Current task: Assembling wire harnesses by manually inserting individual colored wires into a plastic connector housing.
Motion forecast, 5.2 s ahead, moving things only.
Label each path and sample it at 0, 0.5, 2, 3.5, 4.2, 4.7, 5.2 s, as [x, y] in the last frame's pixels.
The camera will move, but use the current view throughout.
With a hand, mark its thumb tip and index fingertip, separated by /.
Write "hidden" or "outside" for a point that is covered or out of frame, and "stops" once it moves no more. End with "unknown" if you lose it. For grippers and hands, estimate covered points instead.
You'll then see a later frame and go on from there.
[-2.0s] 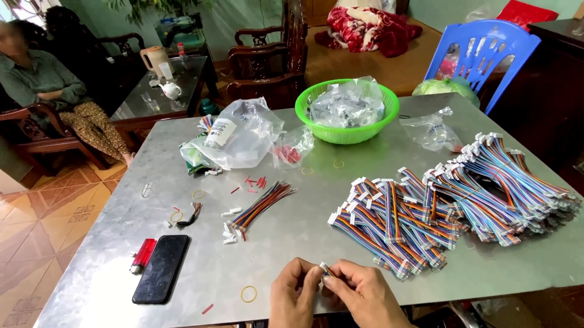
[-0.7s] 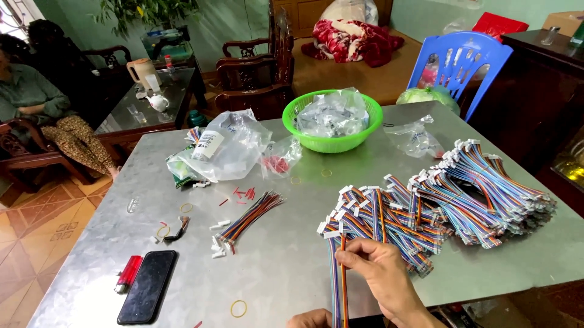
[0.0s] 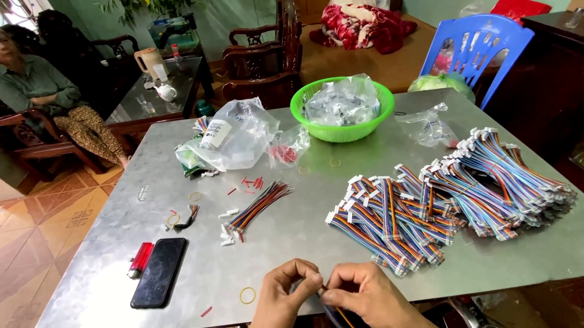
rainbow ribbon wire harness with white connector: [332, 310] [352, 304] [340, 302] [333, 287] [343, 266] [350, 265] [373, 218]
rainbow ribbon wire strip: hidden hidden hidden hidden hidden [257, 208] [295, 218]
left hand: [321, 276]/[316, 284] [319, 280]/[320, 274] [317, 274]/[321, 267] [320, 274]/[321, 269] [249, 231]/[249, 220] [241, 226]/[241, 223] [283, 239]/[285, 231]
right hand: [322, 295]/[336, 302] [334, 271]/[340, 281] [333, 279]/[337, 285] [329, 278]/[331, 286] [351, 278]/[360, 292] [360, 274]/[365, 289] [380, 220]/[384, 233]

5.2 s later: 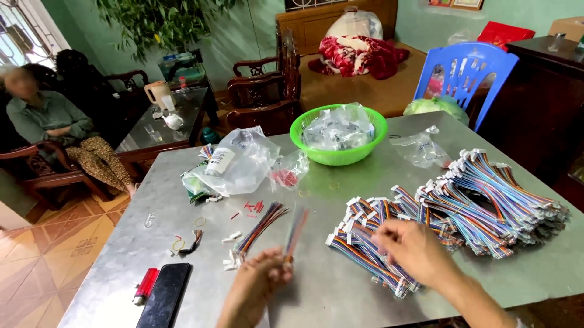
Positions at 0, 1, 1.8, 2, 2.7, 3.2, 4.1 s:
rainbow ribbon wire strip: [294, 239] [314, 275] [346, 287] [348, 292] [340, 316] [345, 322] [359, 304]
left hand: [283, 260]/[284, 252] [318, 297]/[303, 270] [333, 317]/[316, 274] unknown
right hand: [374, 239]/[379, 251] [329, 295]/[335, 298] [332, 279]/[336, 285] [341, 269]/[350, 279] [321, 305]/[327, 316] [324, 315]/[332, 321] [340, 293]/[343, 300]

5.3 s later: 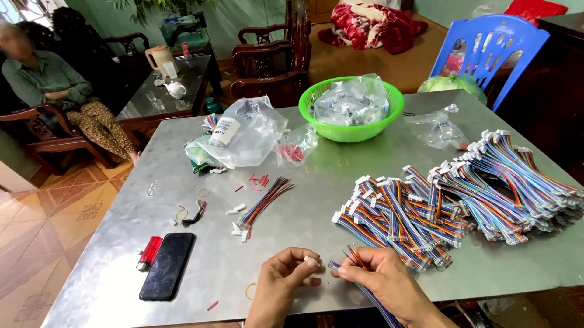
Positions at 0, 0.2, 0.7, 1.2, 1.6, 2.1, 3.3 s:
rainbow ribbon wire strip: [367, 290] [365, 293] [364, 293] [350, 271] [349, 270] [348, 271] [338, 273]
white plastic connector housing: [310, 261] [314, 258] [323, 263] [325, 267] stops
left hand: [316, 262]/[317, 261] [317, 260]/[316, 255] [321, 260]/[328, 251] [322, 264]/[330, 256] [324, 273]/[330, 258] [322, 271]/[329, 259] [319, 271]/[328, 259]
right hand: [338, 268]/[346, 279] [336, 271]/[342, 281] [335, 272]/[340, 282] [338, 272]/[350, 286] [338, 276]/[347, 287] [337, 270]/[343, 286] [331, 274]/[331, 281]

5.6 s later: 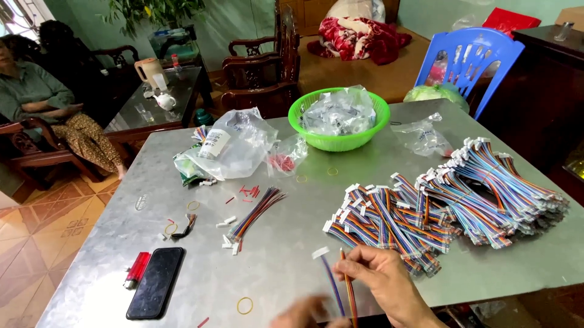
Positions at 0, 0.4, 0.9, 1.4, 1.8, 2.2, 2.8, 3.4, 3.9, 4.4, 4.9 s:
rainbow ribbon wire strip: [341, 290] [331, 315] [333, 319] [329, 320] [338, 315] [344, 311] [338, 309] [342, 309] [336, 299] [332, 295] [353, 231]
white plastic connector housing: [320, 252] hidden hidden hidden hidden [311, 290] [317, 282] [321, 284] [322, 280] [323, 280] [340, 214]
left hand: [351, 321]/[329, 301] [331, 283]/[323, 290] [329, 282]/[324, 286] [329, 282]/[322, 286] [319, 275]/[317, 288] [313, 289]/[318, 282] [315, 280]/[317, 275] [318, 280]/[320, 275] [321, 287]/[321, 275] [324, 288]/[322, 278] [246, 242]/[245, 227]
right hand: [338, 264]/[343, 272] [320, 289]/[329, 303] [324, 290]/[330, 299] [327, 289]/[333, 298] [326, 285]/[327, 294] [333, 274]/[333, 282] [330, 285]/[328, 291] [332, 283]/[335, 292] [332, 285]/[334, 293] [332, 285]/[337, 295] [354, 238]/[348, 224]

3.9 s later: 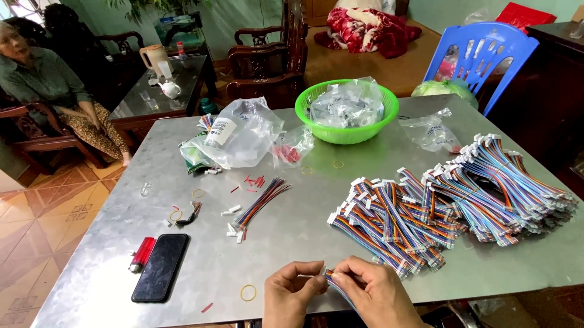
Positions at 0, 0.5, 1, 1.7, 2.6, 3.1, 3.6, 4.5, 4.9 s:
rainbow ribbon wire strip: [339, 290] [335, 286] [358, 223] [393, 231] stops
white plastic connector housing: [325, 272] [326, 272] [344, 207] [384, 194] stops
rainbow ribbon wire strip: hidden hidden [255, 205] [262, 197] [332, 253] [346, 267] [348, 282] [341, 295] [341, 296]
left hand: [323, 278]/[323, 267] [326, 279]/[324, 269] [250, 232]/[248, 217] [261, 227]/[257, 218] [326, 279]/[311, 251] [335, 300]/[321, 262] [319, 304]/[323, 281] [330, 280]/[322, 283] [329, 281]/[324, 285]
right hand: [334, 277]/[336, 285] [334, 277]/[339, 287] [358, 232]/[352, 218] [350, 264]/[351, 267] [324, 278]/[324, 274] [334, 266]/[333, 270] [337, 262]/[344, 271] [321, 285]/[340, 299] [323, 285]/[341, 300]

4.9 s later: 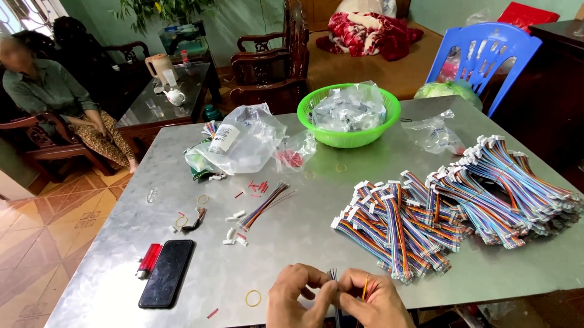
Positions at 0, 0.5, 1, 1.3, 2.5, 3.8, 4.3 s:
rainbow ribbon wire strip: [347, 301] [348, 301] [351, 303] [350, 282] [345, 272] [345, 277] [344, 279]
white plastic connector housing: hidden hidden hidden hidden [307, 272] [324, 277] [322, 278]
left hand: [334, 285]/[329, 289] [331, 279]/[324, 280] [334, 281]/[331, 286] [322, 271]/[322, 278] [314, 282]/[312, 267] [321, 275]/[327, 266] [319, 279]/[324, 270]
right hand: [328, 289]/[347, 304] [329, 297]/[347, 306] [330, 303]/[343, 310] [333, 288]/[338, 293] [334, 277]/[342, 288] [336, 285]/[345, 297] [336, 283]/[347, 296]

